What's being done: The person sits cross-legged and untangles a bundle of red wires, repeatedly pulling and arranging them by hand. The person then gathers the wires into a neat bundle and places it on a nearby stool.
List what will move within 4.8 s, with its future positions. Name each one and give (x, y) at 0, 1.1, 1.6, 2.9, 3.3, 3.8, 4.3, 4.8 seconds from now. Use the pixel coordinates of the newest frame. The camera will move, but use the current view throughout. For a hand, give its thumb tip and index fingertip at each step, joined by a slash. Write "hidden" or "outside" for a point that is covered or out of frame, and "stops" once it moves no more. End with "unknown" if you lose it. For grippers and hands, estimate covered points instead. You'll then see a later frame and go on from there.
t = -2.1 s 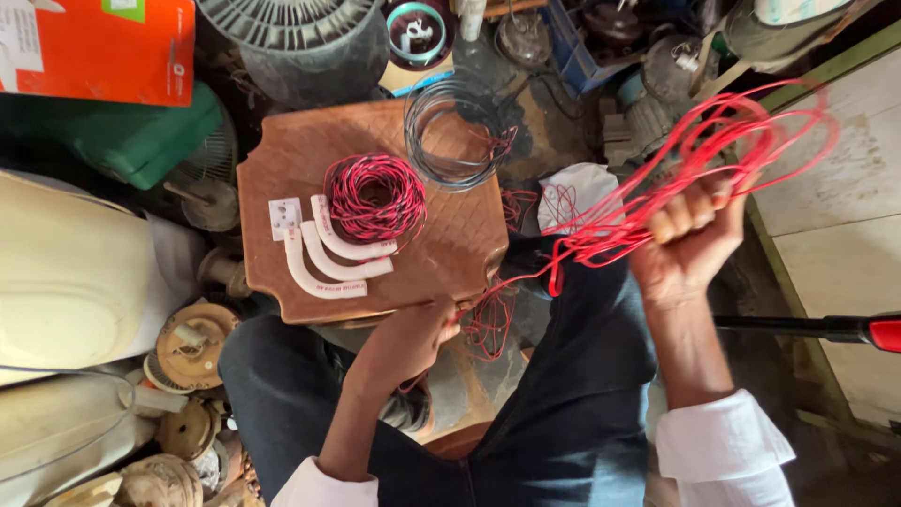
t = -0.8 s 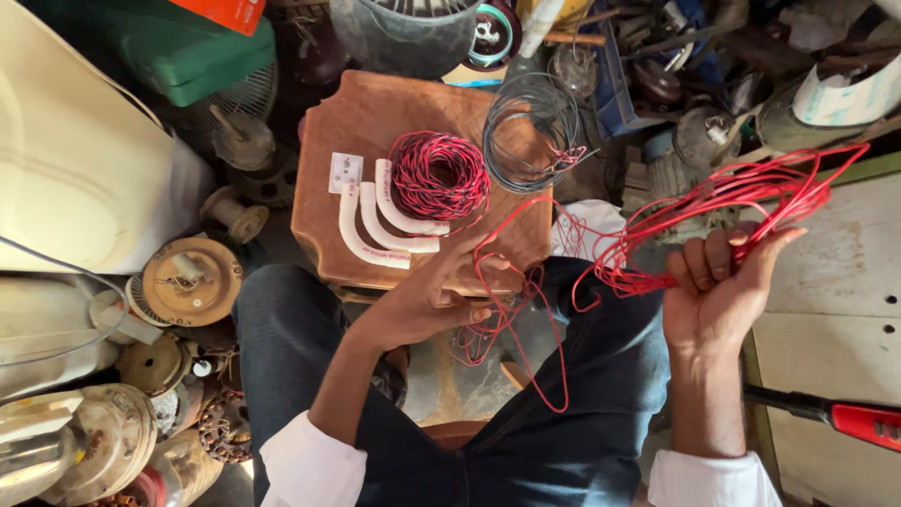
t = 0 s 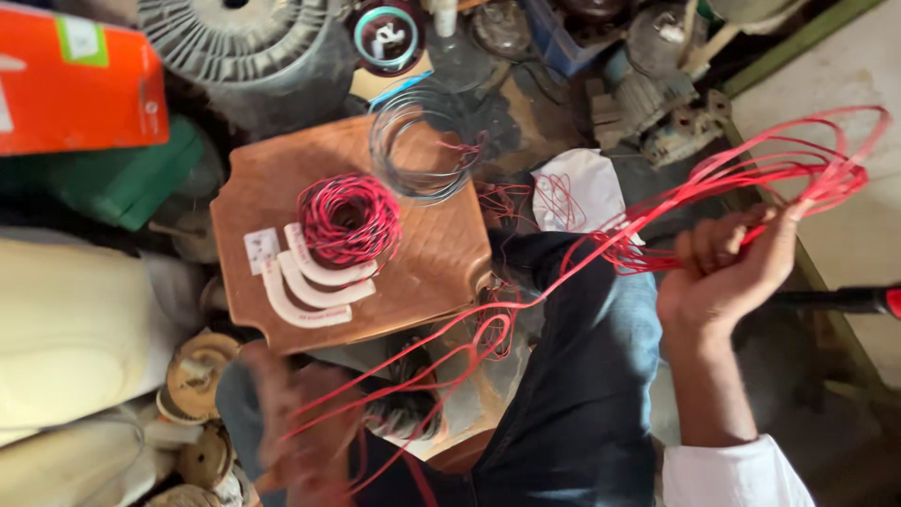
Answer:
bundle of plain red wire: (725, 197) (635, 228) (540, 262) (453, 333) (435, 330) (404, 320) (420, 307) (494, 235)
left hand: (278, 469)/(256, 358) (438, 357)/(434, 340) (427, 339)/(422, 334) (415, 354)/(432, 345) (387, 341)/(407, 347) (347, 335)/(373, 337) (379, 344)/(395, 314) (461, 374)/(463, 336)
right hand: (811, 214)/(750, 237) (679, 245)/(644, 260) (567, 289)/(547, 305) (500, 297)/(503, 333) (482, 309)/(460, 319) (439, 358)/(429, 330) (465, 319)/(459, 335) (533, 261)/(522, 265)

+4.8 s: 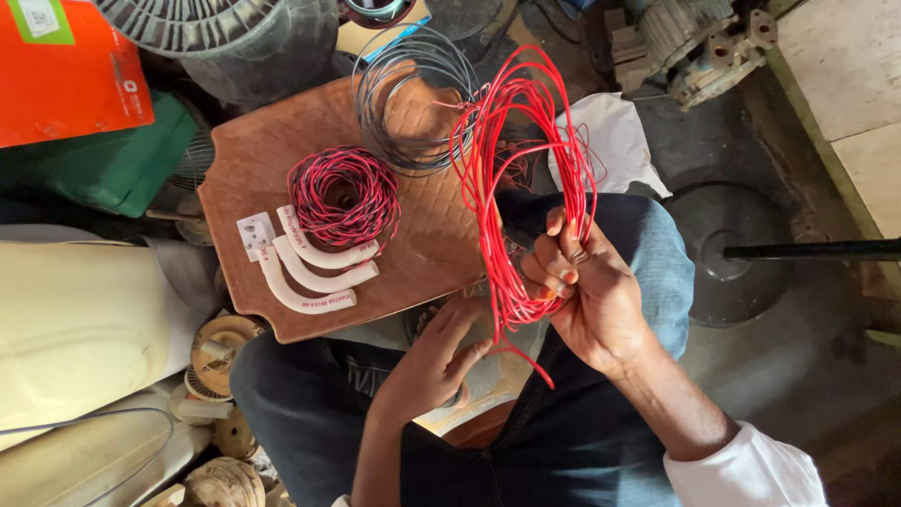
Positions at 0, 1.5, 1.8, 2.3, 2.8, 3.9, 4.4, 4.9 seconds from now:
bundle of plain red wire: (521, 197) (440, 317) (443, 369) (524, 348) (491, 331) (470, 298) (470, 309) (465, 309)
left hand: (487, 345)/(489, 304) (389, 312)/(415, 303) (391, 339)/(409, 316) (436, 353)/(439, 343) (350, 304)/(391, 319) (374, 322)/(411, 263) (383, 319)/(420, 289) (502, 443)/(469, 302)
right hand: (568, 227)/(554, 232) (489, 306)/(471, 318) (482, 349)/(445, 322) (555, 302)/(570, 329) (527, 309)/(508, 314) (524, 291)/(508, 290) (514, 299)/(487, 282) (513, 293)/(511, 285)

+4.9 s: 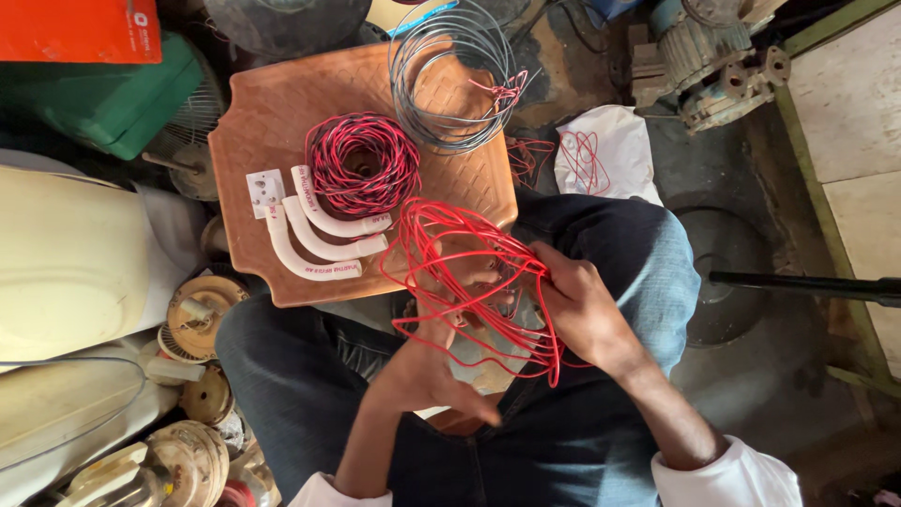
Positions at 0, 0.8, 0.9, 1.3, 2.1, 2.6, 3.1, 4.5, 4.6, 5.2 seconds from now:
bundle of plain red wire: (476, 289) (468, 287) (468, 283) (472, 283) (447, 279) (451, 290) (464, 293) (475, 304) (479, 309) (455, 304)
left hand: (499, 426)/(481, 282) (524, 400)/(481, 273) (521, 382)/(481, 267) (532, 403)/(477, 267) (423, 291)/(423, 253) (433, 300)/(448, 262) (443, 308)/(463, 272) (467, 301)/(441, 244) (467, 305)/(431, 241) (435, 290)/(417, 237)
right hand: (525, 278)/(524, 270) (524, 279)/(525, 265) (522, 278)/(526, 265) (529, 272)/(537, 260) (491, 300)/(503, 239) (534, 256)/(501, 234) (525, 251)/(494, 244) (505, 283)/(493, 263) (507, 290)/(490, 261) (483, 309)/(462, 285)

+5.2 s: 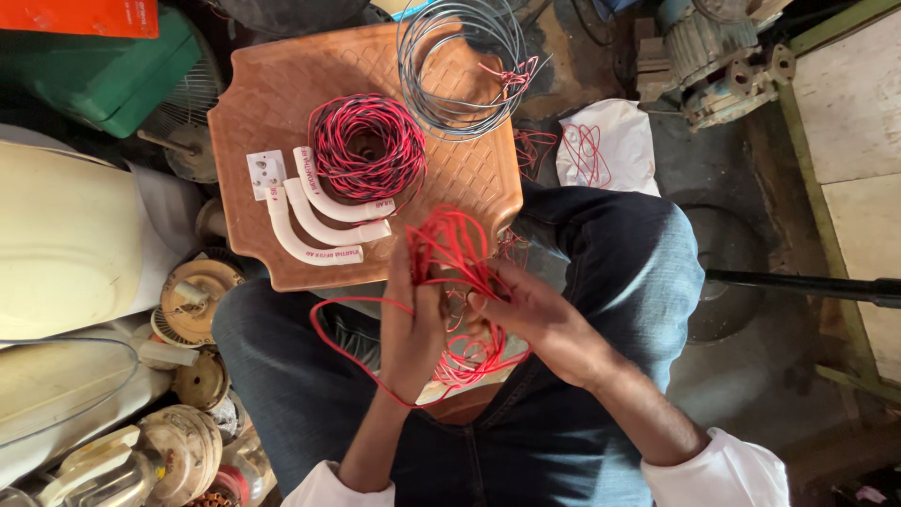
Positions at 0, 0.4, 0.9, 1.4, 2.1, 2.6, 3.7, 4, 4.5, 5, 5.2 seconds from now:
bundle of plain red wire: (453, 296) (416, 294) (438, 289) (471, 282) (487, 293) (491, 291) (477, 284) (476, 338) (488, 346) (489, 340) (484, 325)
left hand: (432, 282)/(416, 228) (374, 278)/(365, 229) (414, 274)/(404, 235) (434, 289)/(421, 243) (422, 312)/(395, 238) (393, 331)/(398, 333) (454, 310)/(392, 242) (445, 333)/(443, 270) (424, 338)/(434, 309) (403, 346)/(427, 325) (400, 309)/(429, 305)
right hand: (481, 301)/(461, 277) (478, 291)/(440, 293) (466, 300)/(452, 295) (504, 283)/(488, 285) (532, 260)/(535, 307) (521, 255)/(536, 298) (513, 274)/(511, 314) (485, 338)/(489, 368) (512, 314)/(521, 348) (512, 297)/(496, 303) (514, 278)/(497, 271)

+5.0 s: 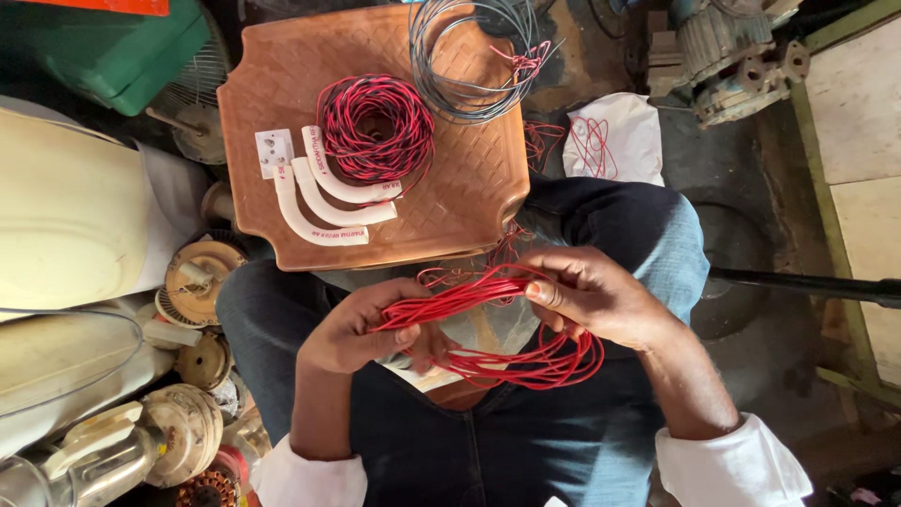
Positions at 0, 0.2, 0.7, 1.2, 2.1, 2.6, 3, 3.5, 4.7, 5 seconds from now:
bundle of plain red wire: (500, 328) (495, 312) (483, 302) (533, 278) (626, 213) (878, 124) outside outside outside outside
left hand: (414, 330)/(438, 311) (411, 293)/(439, 291) (476, 285)/(473, 284) (557, 211)/(516, 219) (544, 195)/(536, 193) (581, 294)/(590, 287) (444, 290)/(456, 287) (368, 338)/(386, 336) (568, 340)/(570, 335) (518, 345)/(543, 311)
right hand: (525, 285)/(507, 291) (526, 266)/(508, 260) (498, 308)/(520, 214) (563, 272)/(631, 223) (672, 236)/(635, 245) outside outside outside outside outside

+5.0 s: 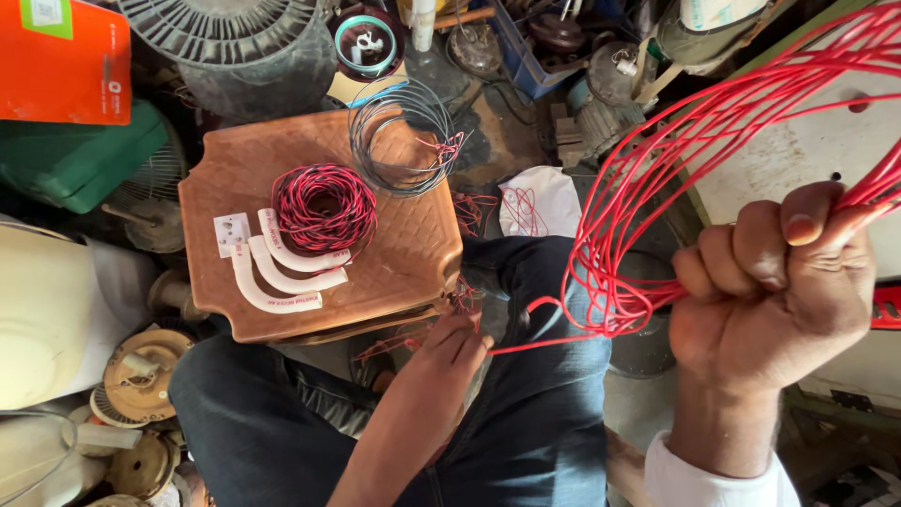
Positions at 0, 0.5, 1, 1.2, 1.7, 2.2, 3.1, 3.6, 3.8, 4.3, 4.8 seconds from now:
bundle of plain red wire: (732, 176) (686, 192) (685, 230) (672, 200) (518, 268) (439, 291) (438, 257) (424, 295) (429, 298) (413, 282) (383, 297)
left hand: (470, 373)/(488, 340) (445, 370)/(430, 319) (477, 339)/(480, 338) (463, 330)/(468, 335) (385, 267)/(429, 277) (323, 227)/(301, 232) (395, 315)/(396, 289) (426, 362)/(431, 276) (483, 397)/(461, 314) (390, 288)/(417, 298) (356, 290)/(401, 306)
right hand: (857, 215)/(785, 257) (820, 245)/(749, 293) (834, 281)/(805, 312) (802, 257)/(750, 294) (595, 292)/(572, 311) (492, 337)/(502, 327) (452, 315)/(440, 269) (440, 361)/(414, 326) (451, 374)/(416, 311) (425, 362)/(413, 330) (412, 368)/(437, 324)

